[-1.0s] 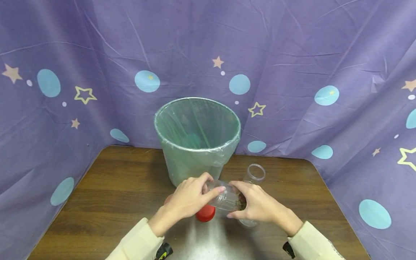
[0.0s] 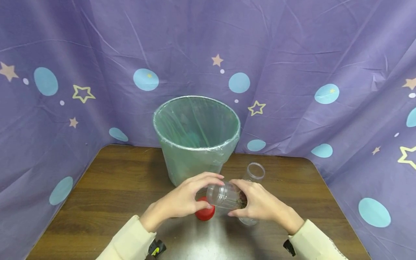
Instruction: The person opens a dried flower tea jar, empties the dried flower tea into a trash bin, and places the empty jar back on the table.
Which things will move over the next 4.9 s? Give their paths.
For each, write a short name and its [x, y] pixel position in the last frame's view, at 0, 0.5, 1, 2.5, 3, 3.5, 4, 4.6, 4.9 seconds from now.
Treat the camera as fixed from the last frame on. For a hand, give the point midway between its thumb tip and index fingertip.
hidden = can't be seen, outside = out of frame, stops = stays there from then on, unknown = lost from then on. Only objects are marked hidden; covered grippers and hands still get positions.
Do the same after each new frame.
clear plastic tea jar: [235, 197] [235, 197] [235, 197] [235, 197] [236, 194] [239, 192] [244, 188] [251, 178] [253, 176]
clear plastic jar lid: [216, 194] [217, 193] [216, 191] [217, 192] [216, 188] [214, 185] stops
dried flower tea: [242, 199] [242, 199] [241, 199] [243, 199] [245, 197] [249, 196] [253, 192] [262, 184] [265, 182]
left hand: [213, 196] [216, 193] [215, 188] [217, 193] [217, 189] [214, 185] stops
right hand: [224, 198] [225, 199] [224, 198] [225, 198] [226, 197] [229, 196] [235, 191] [243, 181] [245, 179]

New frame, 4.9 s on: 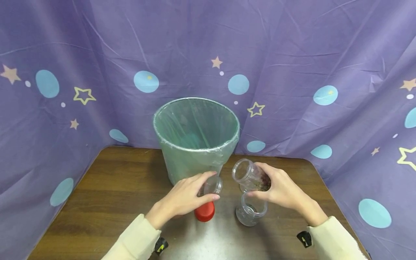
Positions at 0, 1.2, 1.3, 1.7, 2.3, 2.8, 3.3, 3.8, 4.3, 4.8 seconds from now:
clear plastic jar lid: [213, 185] [222, 192] [223, 192] [222, 193] [223, 197] [224, 199] stops
left hand: [213, 184] [221, 190] [222, 190] [221, 191] [221, 196] [222, 197] [222, 196] [222, 198] [222, 201] [221, 203]

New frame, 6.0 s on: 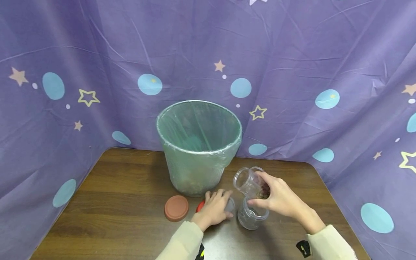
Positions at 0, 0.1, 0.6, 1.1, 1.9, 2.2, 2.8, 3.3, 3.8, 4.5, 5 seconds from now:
clear plastic tea jar: [253, 184] [254, 184] [256, 184] [261, 181] [265, 179] [269, 176] [271, 164] [273, 158] [272, 150] [271, 139] [265, 135]
dried flower tea: [264, 191] [265, 191] [268, 191] [274, 188] [278, 185] [281, 182] [283, 170] [285, 165] [283, 158] [283, 145] [275, 140]
left hand: [227, 203] [228, 202] [224, 197] [208, 195] [180, 189] [165, 185] [144, 161] [139, 141] [139, 129] [145, 114] [155, 117]
right hand: [245, 188] [245, 187] [249, 188] [255, 186] [259, 182] [263, 178] [264, 169] [266, 163] [265, 155] [265, 145] [258, 139]

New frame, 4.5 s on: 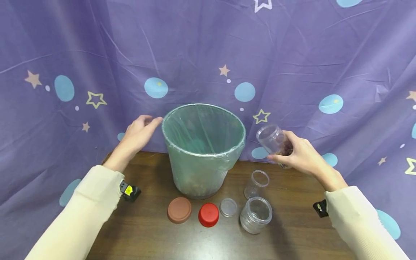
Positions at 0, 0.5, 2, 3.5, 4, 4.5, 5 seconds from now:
clear plastic tea jar: [274, 142] [268, 138] [255, 126] [251, 127] [251, 128] [247, 128] [245, 129]
dried flower tea: [286, 149] [279, 144] [262, 131] [251, 132] [250, 134] [246, 132] [243, 133]
left hand: [151, 116] [160, 119] [157, 121] stops
right hand: [268, 148] [261, 142] [252, 128] [245, 126] [247, 128] [242, 127] [240, 127]

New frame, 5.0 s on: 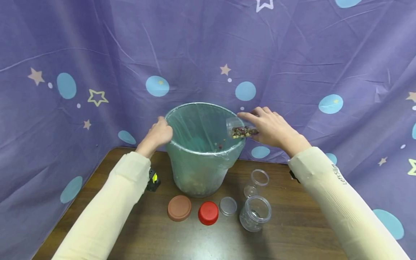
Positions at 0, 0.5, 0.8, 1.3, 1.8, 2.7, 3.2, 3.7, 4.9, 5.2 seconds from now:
dried flower tea: [243, 132] [243, 135] [243, 132] [242, 133] [237, 134] [236, 133] [234, 132] [235, 131] [234, 135] hidden

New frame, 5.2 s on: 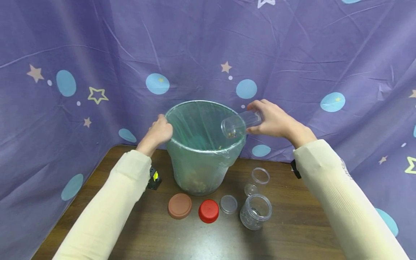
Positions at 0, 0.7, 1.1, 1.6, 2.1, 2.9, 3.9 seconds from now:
clear plastic tea jar: [242, 123] [236, 126] [231, 132] [228, 134] [228, 135] [228, 130] [238, 123]
right hand: [243, 121] [237, 124] [231, 125] [229, 127] [229, 128] [230, 126] [238, 123]

